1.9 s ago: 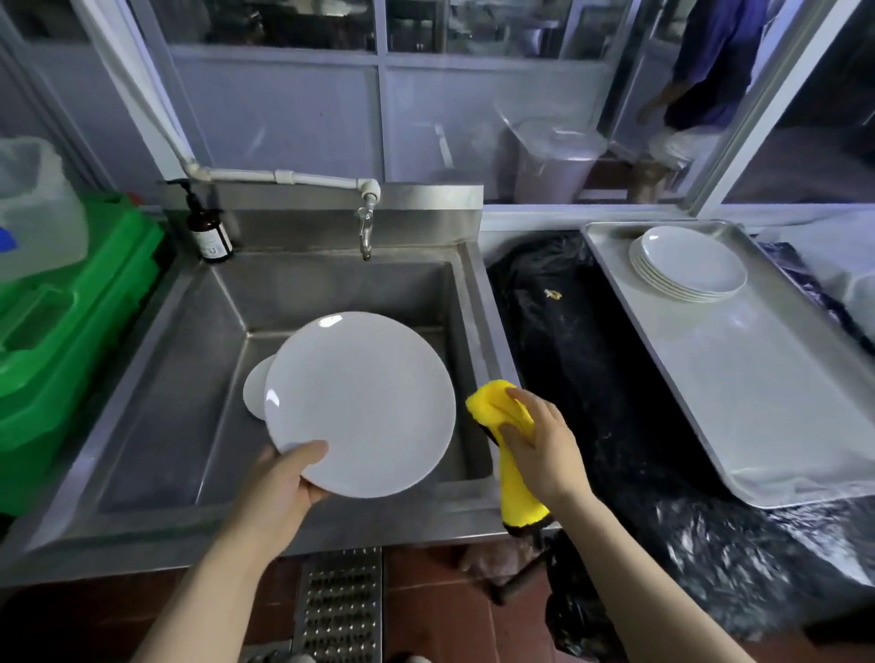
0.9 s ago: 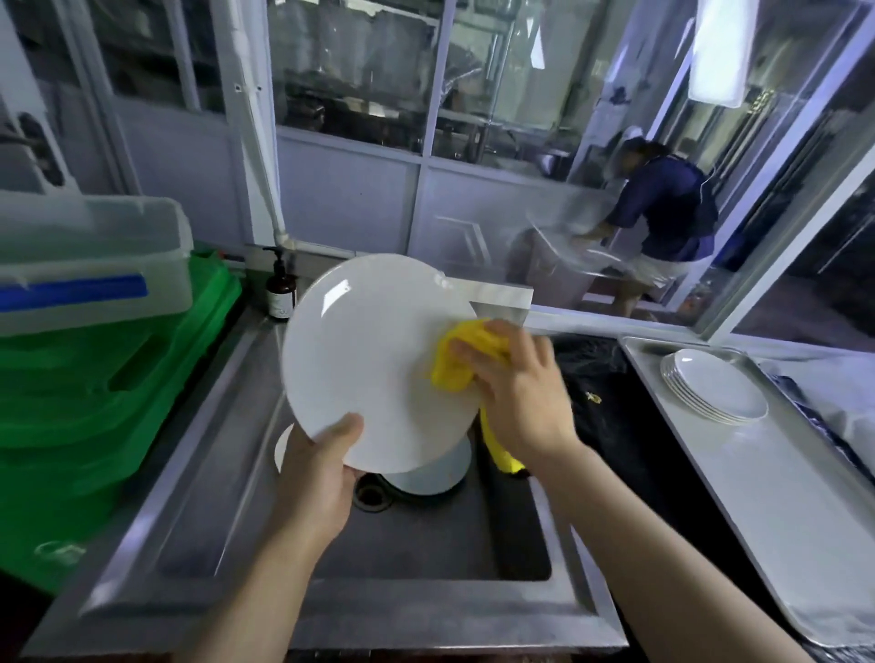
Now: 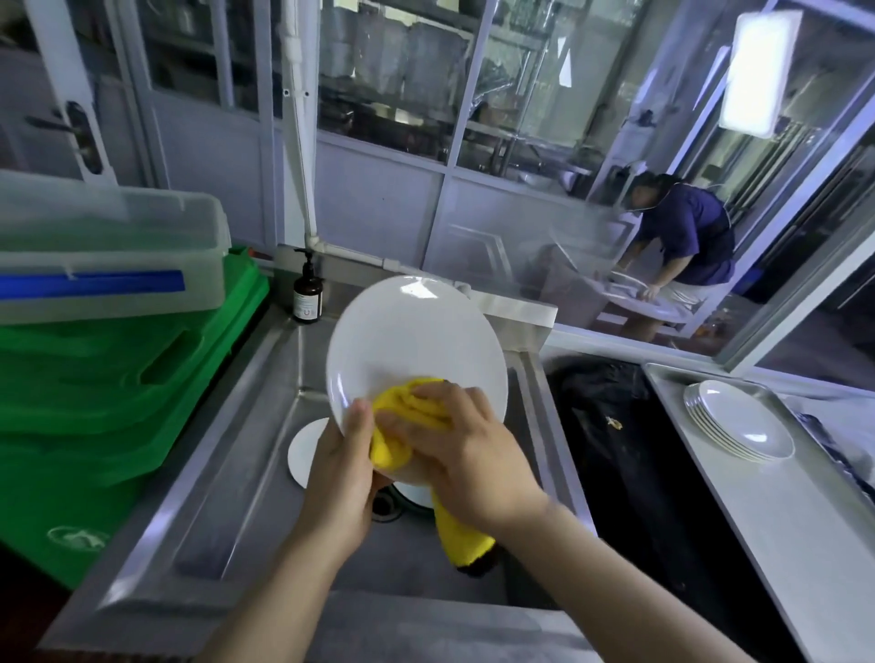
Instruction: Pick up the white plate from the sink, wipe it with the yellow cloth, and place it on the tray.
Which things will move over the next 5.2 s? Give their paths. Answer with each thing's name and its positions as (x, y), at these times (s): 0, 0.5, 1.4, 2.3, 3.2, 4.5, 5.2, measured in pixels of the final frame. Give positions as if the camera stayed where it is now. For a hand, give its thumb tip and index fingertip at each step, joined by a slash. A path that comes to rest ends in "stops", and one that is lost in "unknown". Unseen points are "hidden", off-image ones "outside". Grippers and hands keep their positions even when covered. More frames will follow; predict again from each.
white ceramic plate: (417, 376) (411, 383) (397, 401) (371, 392) (389, 398) (466, 339) (414, 327)
yellow cloth with black trim: (435, 458) (424, 435) (455, 391) (403, 450) (469, 404) (515, 402) (527, 408)
left hand: (364, 396)/(399, 382) (367, 389)/(394, 381) (368, 430)/(382, 400) (344, 421)/(353, 398) (363, 442)/(370, 409) (393, 367)/(389, 313) (382, 353)/(395, 329)
right hand: (407, 444)/(381, 413) (392, 422)/(366, 387) (446, 345)/(444, 302) (378, 461)/(339, 452) (472, 386)/(450, 344) (536, 330)/(520, 320) (538, 358)/(529, 338)

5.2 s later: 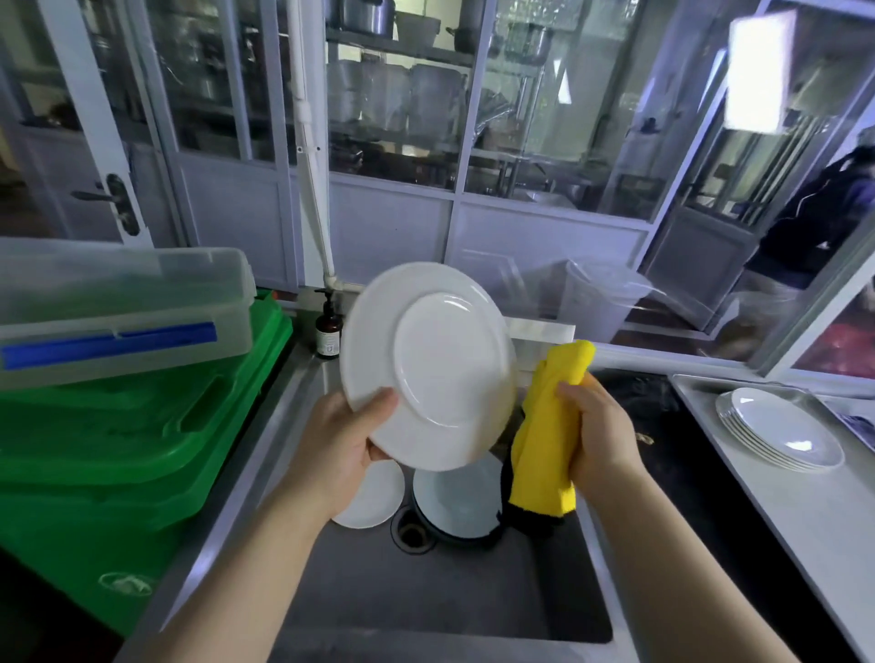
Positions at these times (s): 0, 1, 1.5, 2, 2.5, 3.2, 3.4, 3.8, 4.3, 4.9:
white ceramic plate: (428, 366) (410, 432) (356, 337) (377, 356) (389, 372) (378, 366) (401, 365) (427, 379) (421, 339) (405, 275)
yellow cloth with black trim: (547, 435) (438, 386) (439, 433) (476, 382) (485, 394) (511, 419) (513, 437) (566, 417) (536, 368) (438, 380)
left hand: (400, 394)/(410, 370) (405, 438)/(391, 463) (334, 355)/(334, 335) (344, 369)/(354, 358) (357, 388)/(368, 397) (320, 393)/(324, 363) (338, 385)/(344, 348) (272, 318)/(349, 351) (349, 301)/(369, 293) (381, 281)/(397, 266)
right hand: (553, 385)/(543, 366) (443, 368)/(406, 326) (438, 410)/(415, 362) (481, 375)/(443, 344) (484, 360)/(454, 326) (527, 352)/(511, 345) (489, 344)/(472, 339) (515, 333)/(492, 316) (526, 313)/(517, 299) (412, 343)/(409, 283)

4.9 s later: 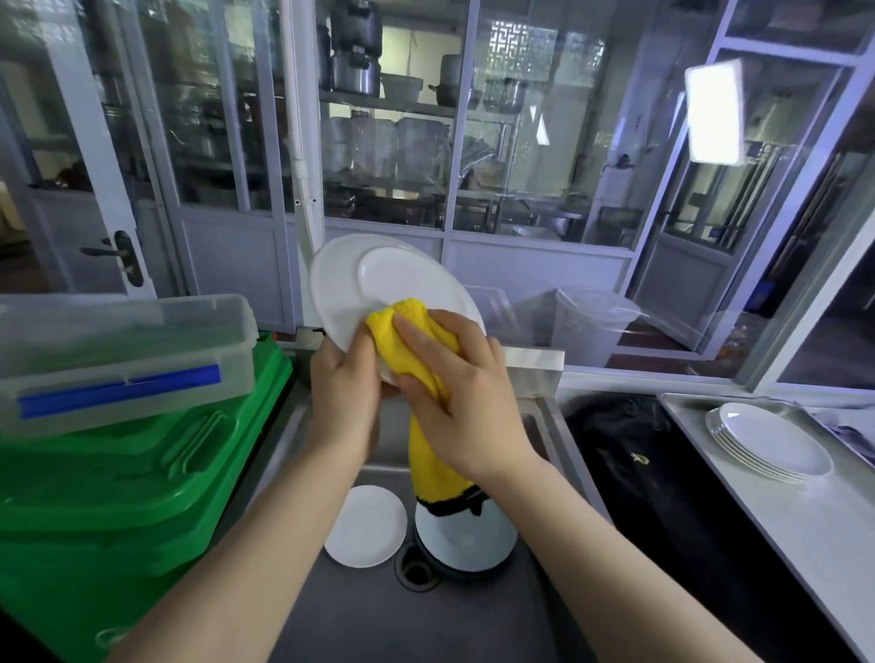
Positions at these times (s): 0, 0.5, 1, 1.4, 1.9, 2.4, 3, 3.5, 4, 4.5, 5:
white ceramic plate: (396, 312) (412, 307) (449, 308) (473, 342) (463, 348) (452, 371) (447, 392) (430, 373) (421, 389) (433, 433) (515, 489)
yellow cloth with black trim: (429, 403) (476, 388) (510, 385) (519, 372) (521, 419) (544, 436) (493, 374) (429, 403) (427, 424) (526, 434) (580, 473)
left hand: (375, 318)/(389, 304) (393, 314)/(403, 310) (429, 353)/(422, 385) (432, 400)/(401, 405) (395, 370)/(372, 291) (375, 377)/(392, 370) (406, 435)/(430, 377) (378, 423)/(398, 374) (380, 398)/(389, 378) (388, 474)/(403, 434) (473, 515)/(482, 482)
right hand: (405, 372)/(400, 319) (462, 353)/(457, 309) (531, 322)/(526, 300) (568, 278)/(536, 299) (533, 364)/(529, 338) (549, 353)/(546, 346) (493, 329)/(502, 294) (425, 380)/(393, 349) (424, 436)/(376, 418) (522, 449)/(486, 419) (566, 457)/(534, 426)

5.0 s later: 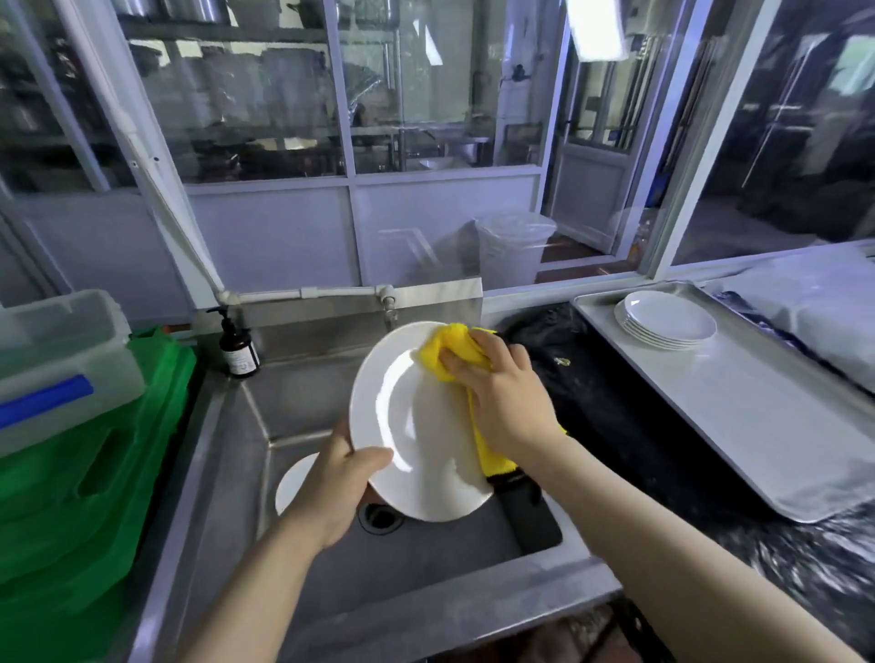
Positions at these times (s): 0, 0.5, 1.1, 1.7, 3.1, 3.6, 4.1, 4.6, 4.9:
white ceramic plate: (428, 421) (457, 443) (459, 462) (499, 441) (675, 312) (669, 318) stops
yellow cloth with black trim: (479, 390) (584, 525) (589, 576) (568, 553) stops
left hand: (388, 457)/(396, 423) (439, 470)/(429, 433) (433, 484)/(427, 449) (437, 417)/(459, 423) (587, 316)/(595, 317) (583, 323)/(588, 322) (570, 329)/(578, 327) (465, 364)/(477, 360) (341, 435)/(357, 426)
right hand: (470, 378)/(438, 356) (595, 506)/(551, 476) (554, 508)/(544, 489) (557, 473)/(549, 450) (704, 331)/(704, 325) (702, 337)/(703, 346) (693, 351)/(679, 359) (574, 375)/(562, 375) (469, 434)/(464, 433)

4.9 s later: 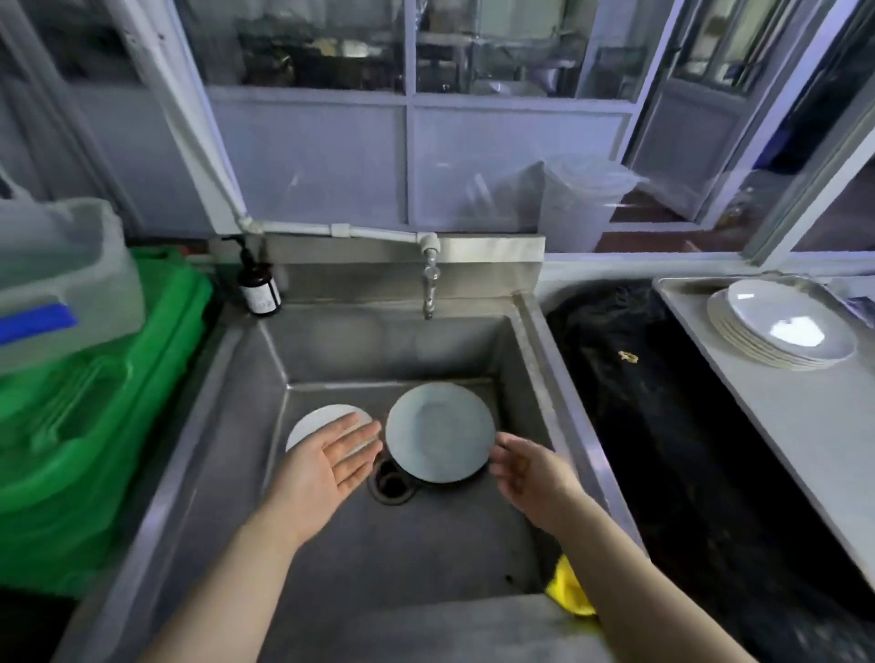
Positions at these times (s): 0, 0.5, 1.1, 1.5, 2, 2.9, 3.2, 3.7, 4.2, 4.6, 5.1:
white ceramic plate: (323, 431) (323, 431) (323, 431) (330, 443) (320, 433) (240, 403) (242, 424) (336, 429) (447, 406) (458, 461) (492, 469)
left hand: (343, 424)/(364, 416) (227, 507)/(245, 491) (217, 560)/(233, 537) (216, 561)/(232, 540) (227, 558)/(242, 537) (125, 436)/(118, 457) (102, 447)/(123, 415) (231, 431)/(233, 407) (354, 422)/(355, 452) (383, 475)/(399, 456) (444, 512)/(456, 474)
right hand: (499, 442)/(493, 440) (397, 494)/(399, 496) (351, 473)/(352, 481) (348, 473)/(354, 471) (357, 461)/(353, 449) (316, 407)/(279, 412) (316, 424)/(283, 404) (417, 422)/(393, 395) (524, 406)/(512, 407) (530, 435)/(516, 435) (611, 545)/(604, 532)

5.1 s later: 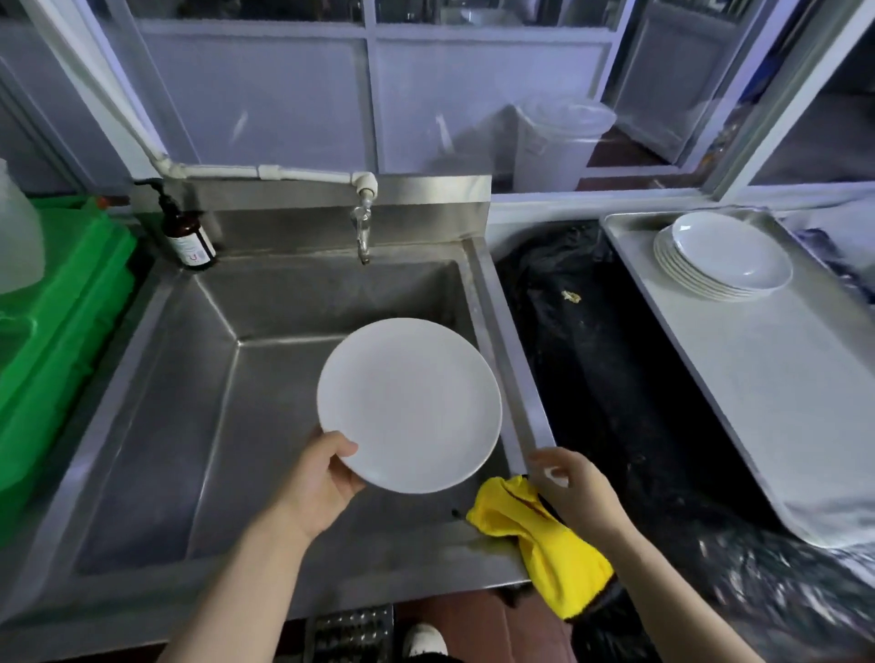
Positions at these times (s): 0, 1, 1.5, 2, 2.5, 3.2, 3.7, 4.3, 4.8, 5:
yellow cloth with black trim: (543, 544) (434, 381) (285, 355) (237, 315) (237, 347) (224, 327) (63, 386) (78, 386) (189, 371) (220, 347)
white ceramic plate: (409, 405) (298, 390) (120, 352) (52, 348) (71, 369) (52, 354) (48, 335) (30, 342) outside outside
left hand: (355, 447)/(369, 411) (246, 460)/(265, 408) (98, 457)/(81, 386) (1, 470)/(17, 378) (23, 490)/(47, 396) (29, 470)/(26, 395) (13, 464)/(34, 402) (5, 461)/(27, 387) outside outside
right hand: (529, 472)/(523, 461) (396, 367)/(406, 315) (236, 378)/(163, 356) (165, 305)/(109, 273) (147, 314)/(109, 267) (136, 273)/(125, 219) outside outside (117, 374)/(35, 387) (153, 336)/(79, 328)

